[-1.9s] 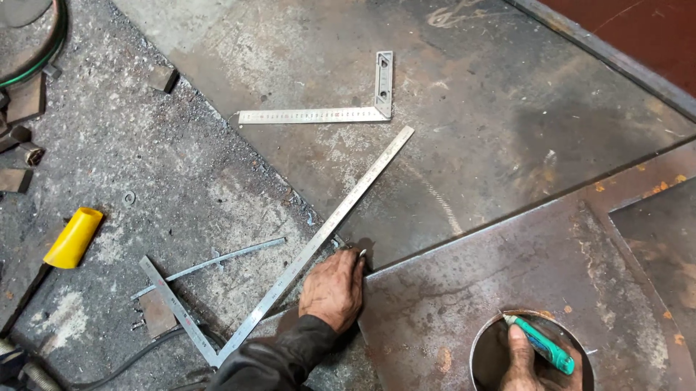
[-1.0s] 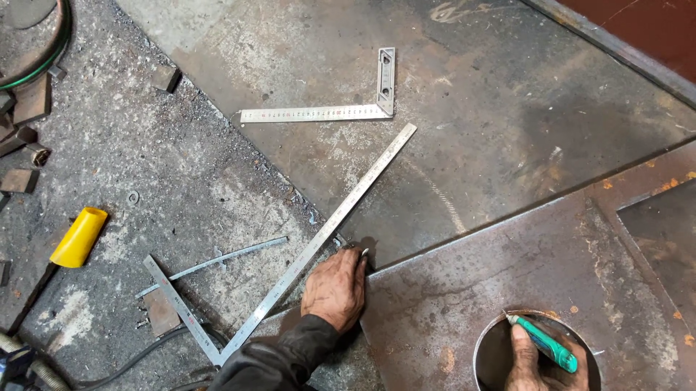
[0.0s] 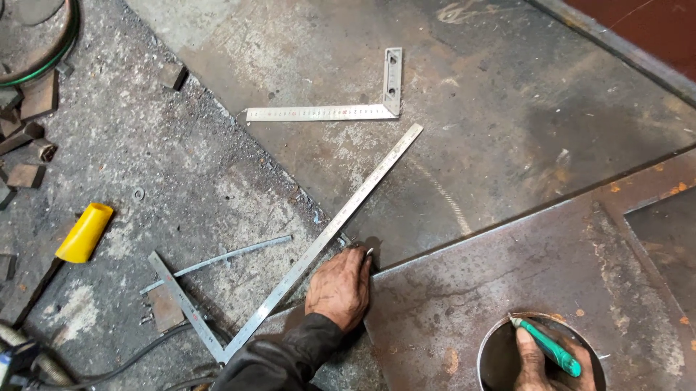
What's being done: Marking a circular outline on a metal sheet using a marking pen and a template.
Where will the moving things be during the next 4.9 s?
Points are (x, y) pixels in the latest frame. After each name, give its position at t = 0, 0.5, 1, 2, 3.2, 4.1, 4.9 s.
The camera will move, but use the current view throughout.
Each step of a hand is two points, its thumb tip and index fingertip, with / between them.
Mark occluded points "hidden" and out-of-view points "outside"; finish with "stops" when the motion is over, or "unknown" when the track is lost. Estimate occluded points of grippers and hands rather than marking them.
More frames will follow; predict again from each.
small white chalk piece: (370, 252) (371, 251) (370, 252) (461, 374) (469, 378) stops
left hand: (368, 261)/(364, 253) (368, 260)/(364, 252) (369, 261)/(363, 254) (449, 381)/(455, 359) (456, 384)/(465, 368) (457, 382)/(470, 362) (453, 381)/(465, 364)

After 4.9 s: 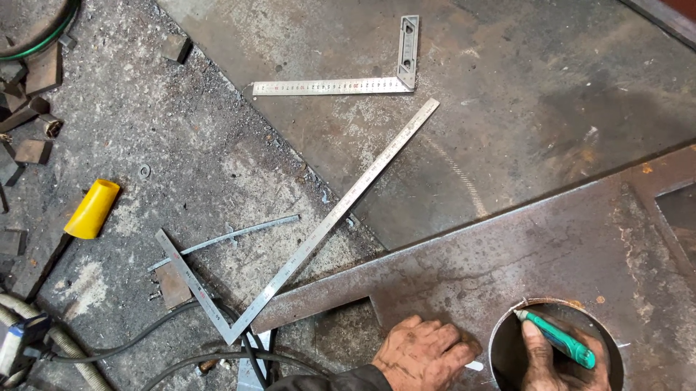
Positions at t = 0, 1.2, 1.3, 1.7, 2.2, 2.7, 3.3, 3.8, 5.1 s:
green marking pen: (557, 338) (551, 346) (550, 346) (548, 346) (542, 350) (541, 354) (547, 350) (546, 350) (537, 357)
right hand: (530, 324)/(548, 326) (526, 333)/(540, 334) (527, 332)/(541, 333) (523, 333)/(537, 334) (520, 337)/(535, 335) (517, 340)/(531, 336) (525, 336)/(539, 338) (522, 337)/(535, 339) (516, 343)/(528, 342)

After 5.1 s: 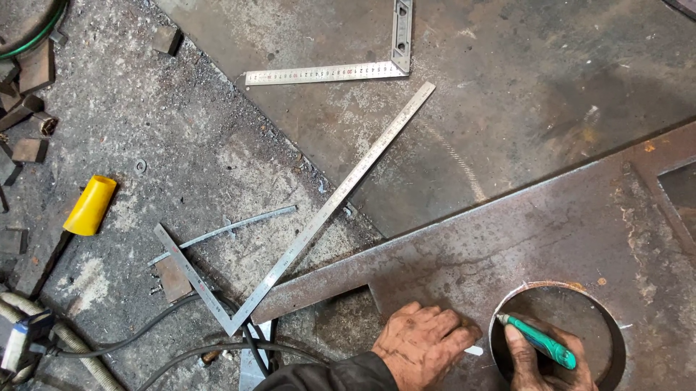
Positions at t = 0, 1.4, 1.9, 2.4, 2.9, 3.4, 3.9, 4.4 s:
green marking pen: (538, 340) (536, 354) (534, 358) (534, 363) (536, 366) (536, 366) (531, 362) (533, 360)
right hand: (517, 327)/(529, 326) (513, 340)/(528, 339) (510, 344)/(524, 341) (509, 350)/(524, 345) (510, 355)/(524, 350) (510, 354)/(523, 349) (507, 348)/(522, 343) (509, 347)/(523, 342)

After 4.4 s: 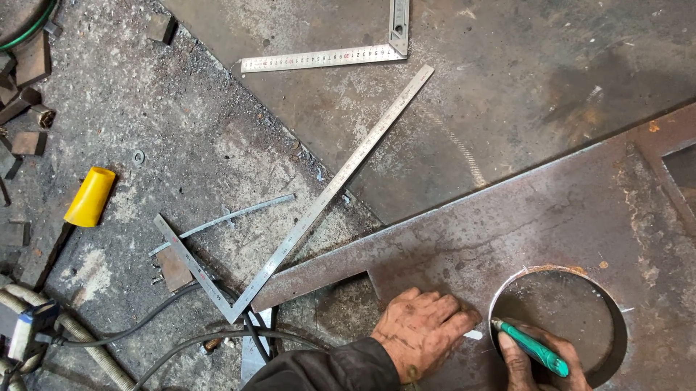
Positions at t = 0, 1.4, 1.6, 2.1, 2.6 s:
green marking pen: (532, 346) (531, 355) (531, 356) (532, 359) (533, 363)
right hand: (508, 334)/(522, 329) (508, 343)/(521, 337) (507, 345)/(521, 338) (509, 348)/(521, 343) (511, 351)/(522, 347)

